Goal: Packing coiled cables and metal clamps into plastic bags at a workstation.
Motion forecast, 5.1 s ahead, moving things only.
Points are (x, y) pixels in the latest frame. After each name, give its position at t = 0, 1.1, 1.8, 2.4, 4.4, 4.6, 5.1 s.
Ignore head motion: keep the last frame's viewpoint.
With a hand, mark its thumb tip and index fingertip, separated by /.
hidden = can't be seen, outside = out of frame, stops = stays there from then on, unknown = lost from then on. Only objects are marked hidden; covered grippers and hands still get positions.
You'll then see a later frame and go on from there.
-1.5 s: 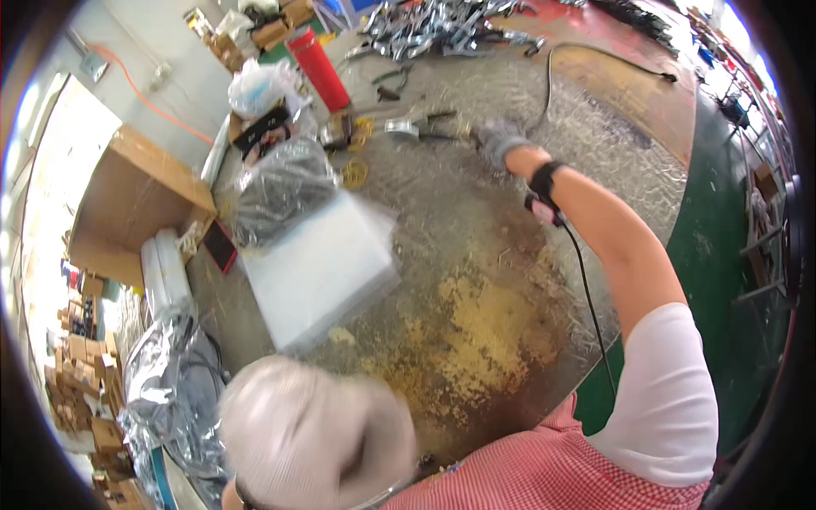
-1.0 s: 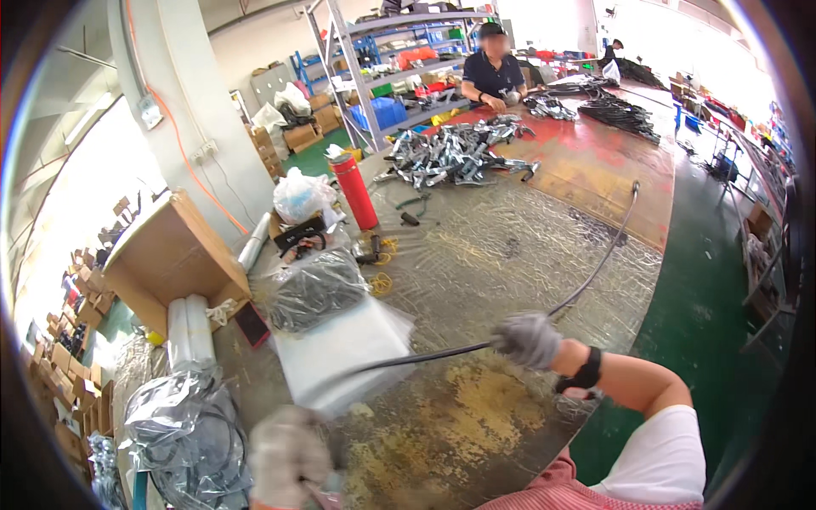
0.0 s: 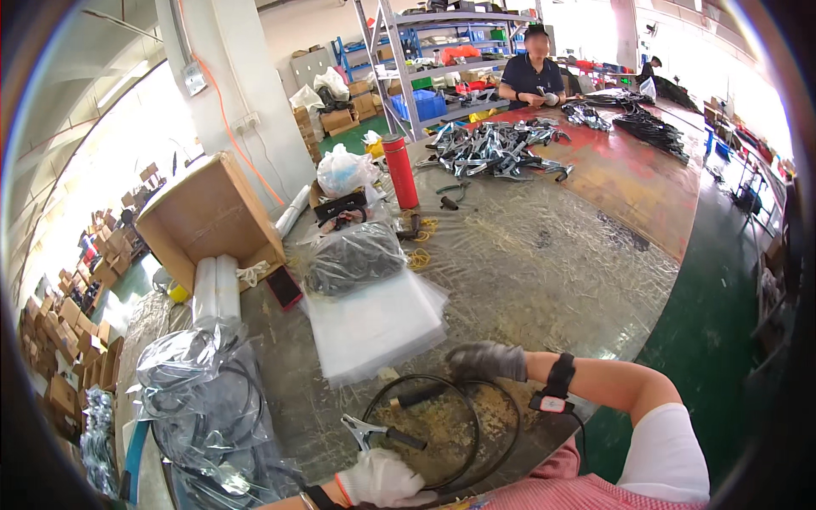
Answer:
black cable with metal clamp: (440, 431) (445, 451) (452, 455) (445, 450) (441, 457) (454, 451) (445, 450)
clear plastic bag: (376, 325) (376, 336) (382, 368) (374, 368) (379, 401) (390, 391) (415, 412)
left hand: (428, 495)/(397, 487) (439, 442)/(424, 404) (450, 446)/(440, 406) (450, 444)/(438, 406) (375, 446)/(386, 428) (389, 425)/(414, 423) (407, 477)/(398, 457)
right hand: (457, 360)/(443, 368) (420, 388)/(402, 367) (408, 353)/(410, 353) (413, 359)/(405, 349) (458, 398)/(454, 413) (470, 381)/(459, 388) (498, 430)/(482, 437)

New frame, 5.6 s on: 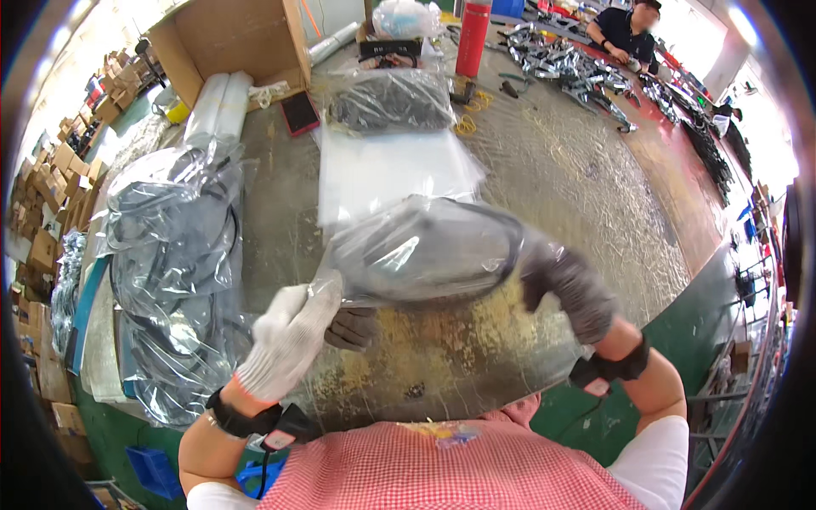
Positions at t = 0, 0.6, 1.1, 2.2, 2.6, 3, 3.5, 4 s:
black cable with metal clamp: (427, 252) (125, 122) (121, 248) hidden hidden hidden hidden hidden
clear plastic bag: (414, 252) (131, 99) (125, 250) hidden hidden hidden hidden hidden
right hand: (546, 270)/(524, 285) (586, 49)/(547, 56) (534, 226)/(526, 236) (581, 328)/(585, 321) (569, 341)/(569, 324) (578, 363)/(572, 357) (705, 336)/(698, 341) (708, 374)/(704, 380)

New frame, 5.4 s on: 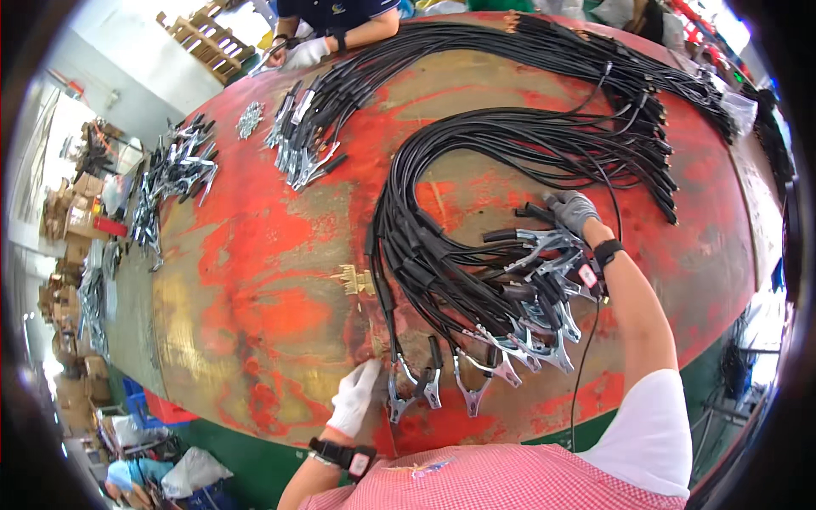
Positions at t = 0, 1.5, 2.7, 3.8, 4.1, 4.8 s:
bundle of black cables with clamps: (440, 242) (299, 326) (283, 385) (106, 349) (128, 330) (111, 334)
left hand: (373, 367)/(375, 368) (336, 441)/(348, 429) (283, 398)/(285, 379) (111, 353)/(111, 342) (124, 339)/(134, 340) (108, 313)/(111, 316)
right hand: (544, 195)/(553, 201) (289, 405)/(300, 398) (279, 370)/(299, 379) (101, 330)/(112, 336) (129, 308)/(138, 300) (115, 364)/(112, 354)

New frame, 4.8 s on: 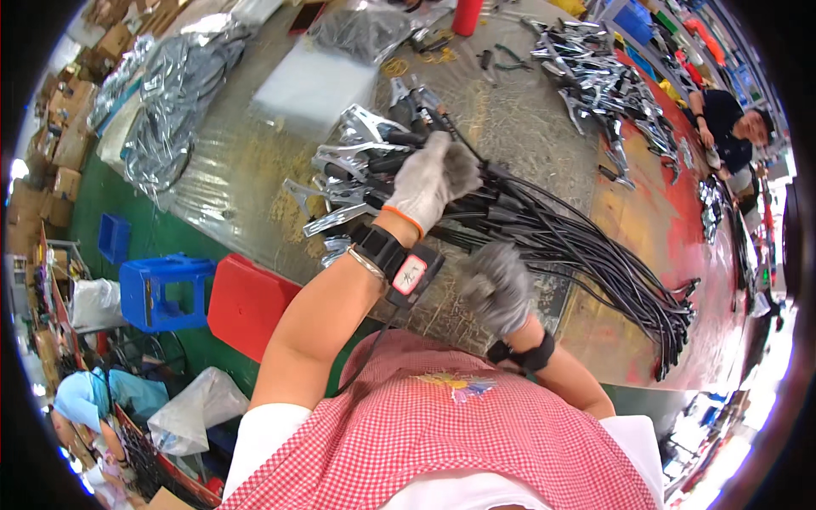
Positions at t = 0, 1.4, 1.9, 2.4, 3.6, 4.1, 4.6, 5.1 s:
bundle of black cables with clamps: (510, 210) (511, 234) (501, 248) (508, 232) (533, 251) stops
black cable with metal clamp: hidden hidden hidden hidden (446, 195) (440, 185) (490, 78) (510, 90)
left hand: (444, 136)/(461, 152) (463, 260)/(466, 209) (488, 256)/(495, 214) (496, 260)/(499, 219) (385, 193)/(364, 188) (398, 148)/(414, 133) (443, 47)/(448, 54) (478, 116)/(467, 118)
right hand: (454, 290)/(467, 260) (630, 317)/(632, 308) (656, 310)/(649, 326) (619, 252)/(631, 241) (451, 206)/(455, 188) (423, 213)/(430, 202) (497, 149)/(520, 138) (507, 210)/(512, 205)

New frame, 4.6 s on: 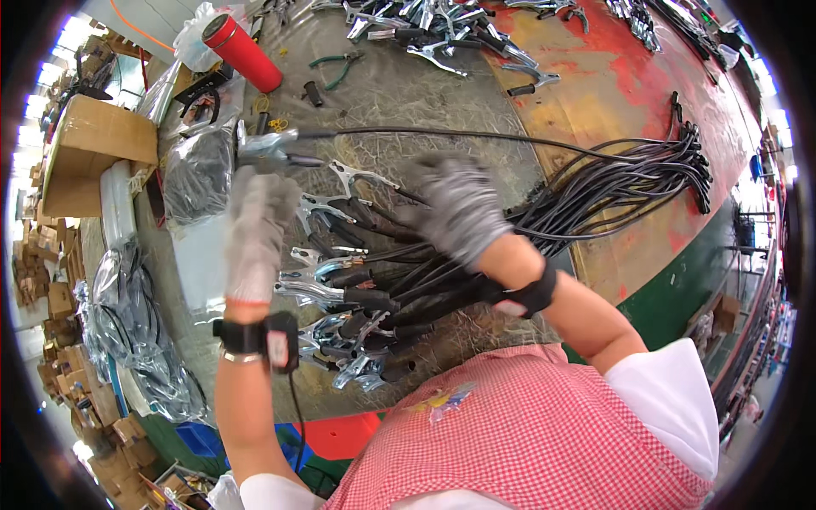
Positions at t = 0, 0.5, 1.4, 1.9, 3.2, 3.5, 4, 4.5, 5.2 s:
black cable with metal clamp: (331, 131) (367, 100) stops
black cable with metal clamp: hidden hidden (451, 371) (451, 351) stops
black cable with metal clamp: hidden hidden hidden (387, 302) (406, 335) (371, 348) (372, 354) (320, 230) (391, 145)
left hand: (255, 182)/(269, 168) (357, 173)/(352, 178) (426, 407)/(430, 399) (365, 329)/(343, 327) (336, 350)/(344, 340) (321, 371)/(301, 361) (349, 421)/(352, 405) (186, 309)/(216, 319) (317, 201)/(292, 205)
right hand: (398, 213)/(412, 170) (459, 235)/(460, 222) (432, 405)/(424, 386) (485, 274)/(487, 249) (455, 353)/(462, 332) (357, 364)/(361, 336) (398, 353)/(387, 341) (442, 177)/(438, 185) (510, 216)/(518, 204)

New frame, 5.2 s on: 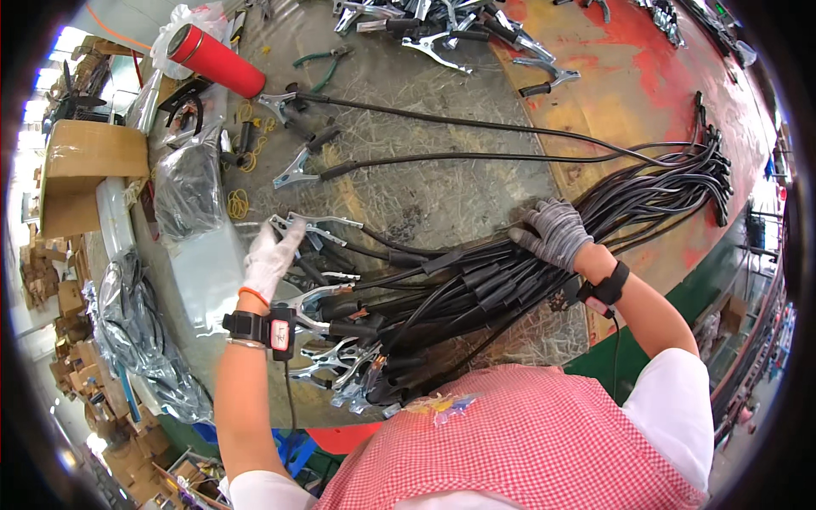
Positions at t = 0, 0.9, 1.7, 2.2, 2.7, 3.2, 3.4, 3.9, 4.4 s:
black cable with metal clamp: (357, 250) (383, 312) (389, 358) (392, 404) (344, 222) (379, 175) stops
black cable with metal clamp: hidden hidden (382, 263) (382, 263) (375, 258) (370, 255) (367, 275) (388, 297) (411, 332)
left hand: (304, 223)/(281, 222) (337, 381)/(322, 356) (334, 426)/(331, 410) (356, 477)/(362, 468) (246, 260)/(243, 226) (318, 248)/(316, 245) (309, 280)/(309, 265) (318, 327)/(302, 284) (244, 327)/(308, 287)
right hand: (515, 235)/(525, 219) (392, 314)/(374, 296) (395, 354)/(388, 340) (395, 405)/(391, 382) (364, 256)/(348, 233) (494, 246)/(513, 223) (457, 260)/(469, 247) (400, 323)/(410, 298) (405, 338)/(402, 322)

